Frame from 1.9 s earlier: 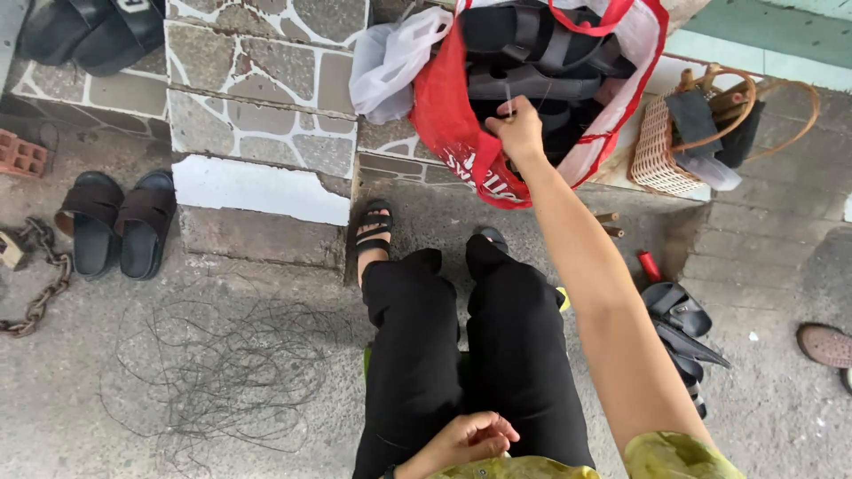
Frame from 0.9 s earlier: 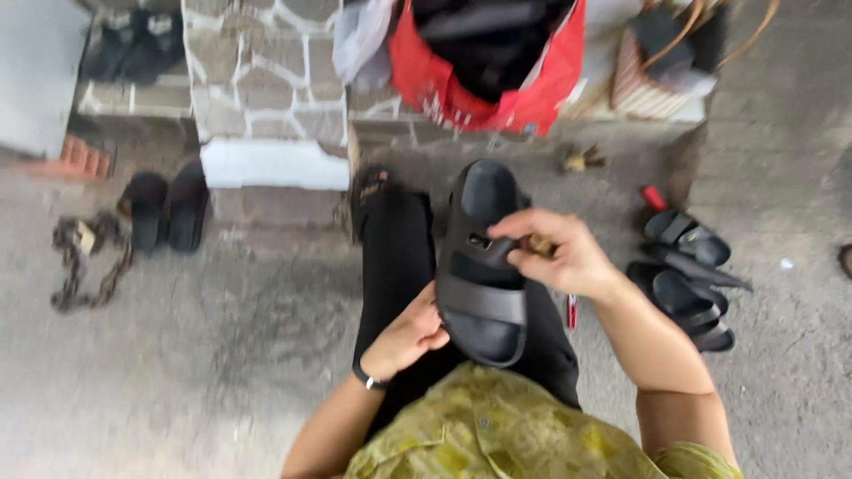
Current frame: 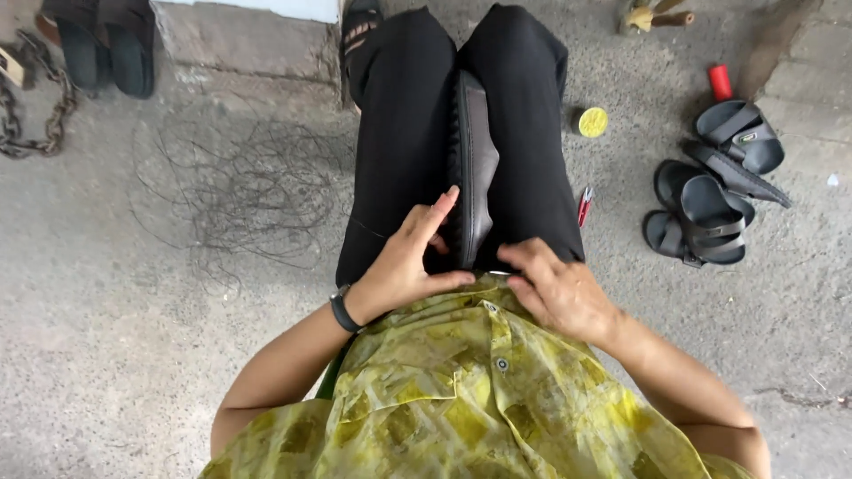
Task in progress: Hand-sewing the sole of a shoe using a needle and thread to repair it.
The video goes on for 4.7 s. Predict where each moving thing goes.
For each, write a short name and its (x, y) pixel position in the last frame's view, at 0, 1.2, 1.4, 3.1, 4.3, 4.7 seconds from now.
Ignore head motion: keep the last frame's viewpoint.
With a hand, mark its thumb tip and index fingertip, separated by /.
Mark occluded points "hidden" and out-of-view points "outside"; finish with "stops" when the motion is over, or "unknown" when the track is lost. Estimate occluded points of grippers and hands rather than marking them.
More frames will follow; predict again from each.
black sandal with gray straps: (471, 173) (448, 181) (439, 191) (491, 170) (474, 160) (469, 160)
wooden-handled sewing awl: (503, 274) (476, 256) (477, 278) hidden (490, 243) (476, 243)
black sewing thread strand: hidden (358, 242) (352, 260) (548, 242) hidden (371, 232)
left hand: (473, 281)/(452, 188) (470, 300)/(447, 188) (465, 339)/(436, 201) (460, 261)/(462, 250) (481, 263)/(473, 199) (489, 272)/(479, 204)
right hand: (510, 283)/(501, 248) (481, 282)/(483, 253) (466, 302)/(466, 260) outside (525, 258)/(491, 238) (497, 260)/(490, 242)

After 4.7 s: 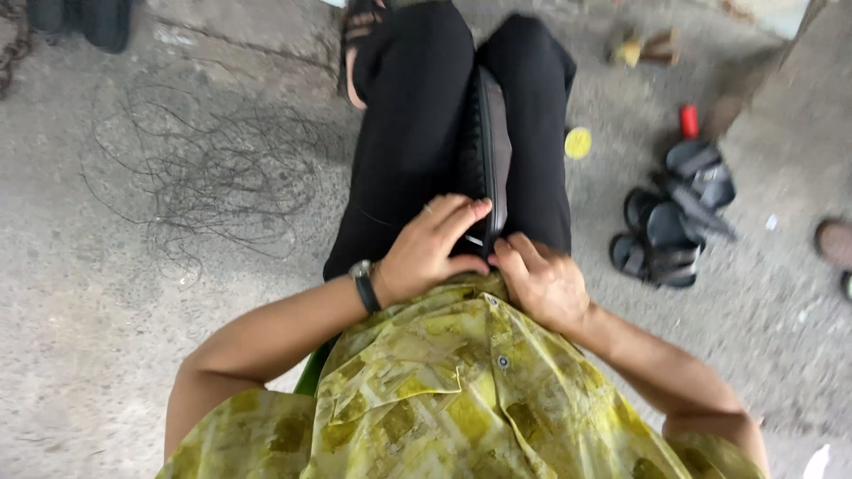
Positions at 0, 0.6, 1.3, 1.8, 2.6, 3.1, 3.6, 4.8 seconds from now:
black sandal with gray straps: (487, 160) (482, 165) (497, 160) (514, 177) (496, 167) (495, 135) (490, 150) (488, 155)
wooden-handled sewing awl: (479, 243) (496, 249) (534, 274) (544, 294) (524, 287) (511, 248) (495, 234) (487, 235)
black sewing thread strand: (379, 221) (371, 235) hidden hidden (387, 222) (468, 168) (406, 167) (377, 213)
left hand: (493, 273)/(492, 204) (471, 251)/(469, 230) (511, 277)/(506, 270) (520, 292)/(500, 295) (473, 252)/(466, 271) (451, 87)/(463, 135) (482, 249)/(480, 193) (464, 271)/(454, 271)
right hand: (499, 263)/(493, 244) (496, 264)/(504, 243) (507, 282)/(506, 263) (511, 295)/(508, 272) (518, 279)/(507, 257) (510, 259)/(504, 224) (531, 249)/(499, 230) (496, 249)/(499, 231)

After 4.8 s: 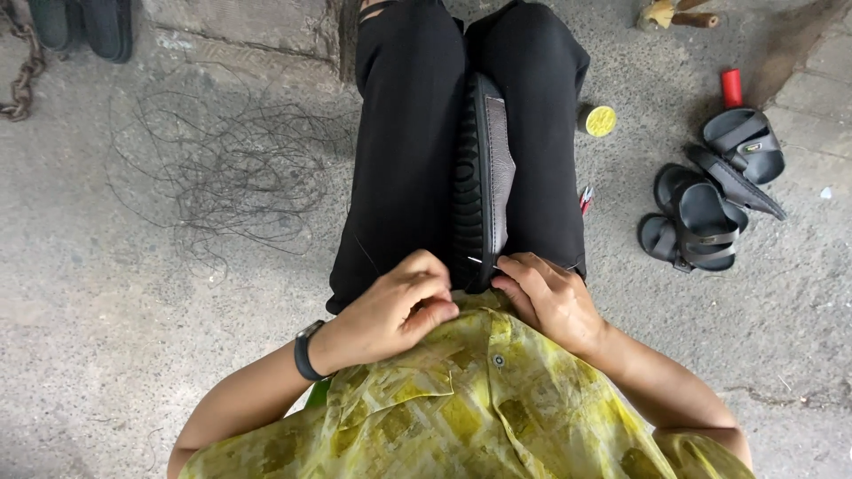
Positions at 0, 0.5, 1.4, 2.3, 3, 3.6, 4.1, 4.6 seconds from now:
black sandal with gray straps: (482, 180) (491, 182) (494, 184) (491, 160) (485, 167) (484, 170) (484, 171) (487, 180)
wooden-handled sewing awl: (485, 263) (507, 269) (528, 286) (543, 307) (492, 257) (490, 261) (497, 272) (504, 283)
black sewing thread strand: (365, 253) (376, 255) (396, 259) (473, 231) (391, 190) (387, 218) (384, 241) (387, 245)
left hand: (456, 310)/(447, 308) (477, 278)/(472, 255) (497, 294)/(478, 304) (463, 236)/(492, 261) (480, 274)/(468, 230) (479, 287)/(450, 277) (493, 281)/(487, 249) (485, 291)/(469, 302)
right hand: (494, 278)/(496, 259) (534, 288)/(519, 270) (565, 298)/(541, 289) (533, 297)/(514, 287) (530, 265)/(494, 251) (505, 279)/(499, 259) (570, 269)/(536, 248) (533, 288)/(518, 282)

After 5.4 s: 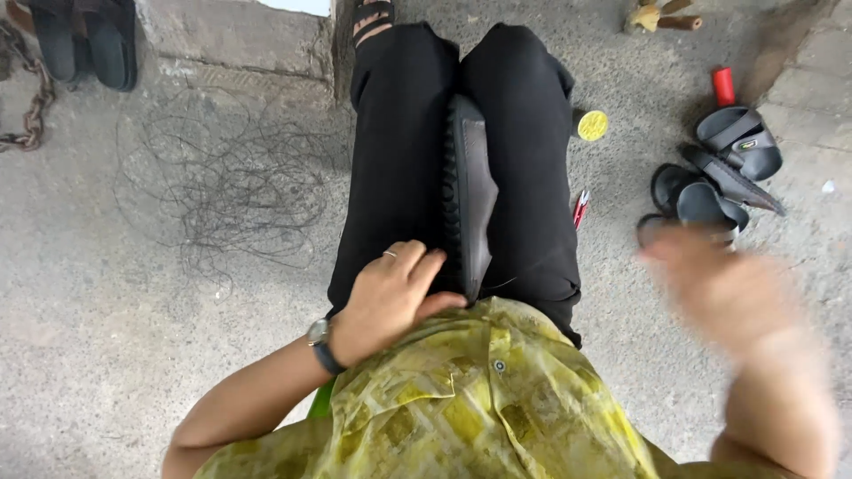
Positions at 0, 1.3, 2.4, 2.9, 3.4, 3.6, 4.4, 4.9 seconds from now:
wooden-handled sewing awl: hidden (481, 266) (491, 291) (499, 277) (552, 262) (511, 312) (477, 260) (474, 260)
black sewing thread strand: (499, 285) (372, 206) (371, 252) (375, 251) (492, 277) (531, 264) (385, 214) (543, 242)
left hand: (466, 305)/(438, 259) (478, 282)/(459, 237) (472, 295)/(464, 302) (471, 292)/(460, 301) (451, 293)/(429, 273) (443, 273)/(460, 287) (469, 281)/(454, 237) (477, 278)/(453, 245)
right hand: (664, 254)/(646, 242) (511, 281)/(484, 266) (527, 296)/(505, 287) (526, 285)/(509, 282) (580, 284)/(565, 247) (511, 304)/(496, 296) (520, 269)/(479, 253) (501, 272)/(483, 258)

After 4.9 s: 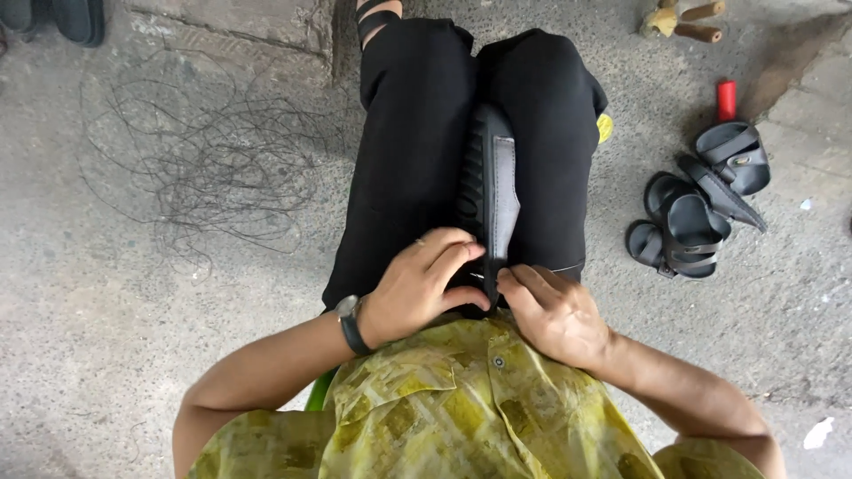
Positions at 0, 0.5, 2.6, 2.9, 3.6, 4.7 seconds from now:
black sandal with gray straps: (490, 202) (492, 216) (511, 226) (511, 226) (503, 194) (494, 195)
black sewing thread strand: (564, 270) (570, 281) (547, 325) (380, 275) (470, 215) (388, 206)
left hand: (492, 301)/(469, 265) (471, 265)/(470, 284) (550, 411)/(531, 393) (533, 360)/(525, 278) (452, 85)/(475, 154) (490, 298)/(477, 245)
right hand: (513, 292)/(494, 275) (527, 308)/(507, 292) (589, 312)/(576, 286) (684, 320)/(707, 305) (520, 291)/(505, 292) (540, 288)/(501, 271)

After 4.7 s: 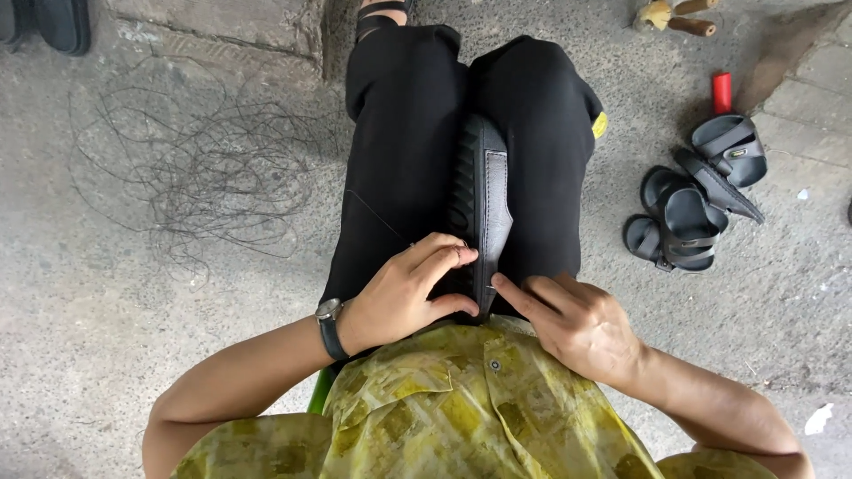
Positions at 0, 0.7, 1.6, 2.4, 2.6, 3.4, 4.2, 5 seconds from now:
black sandal with gray straps: (485, 213) (484, 217) (490, 237) (494, 233) (495, 223) (492, 219) (490, 217) (497, 212)
wooden-handled sewing awl: (493, 287) (496, 282) (492, 293) (539, 308) (550, 312) (496, 285) (483, 277) (516, 312)
black sewing thread strand: (381, 221) (381, 224) (365, 287) (513, 298) (539, 271) (387, 210) hidden (384, 250)
left hand: (485, 310)/(470, 258) (488, 309)/(476, 257) (476, 313)/(473, 283) (490, 334)/(474, 311) (472, 314)/(443, 300) (472, 284)/(464, 237) (480, 295)/(446, 280) (494, 301)/(500, 299)
right hand: (535, 300)/(495, 283) (536, 297)/(500, 280) (514, 307)/(502, 291) unknown

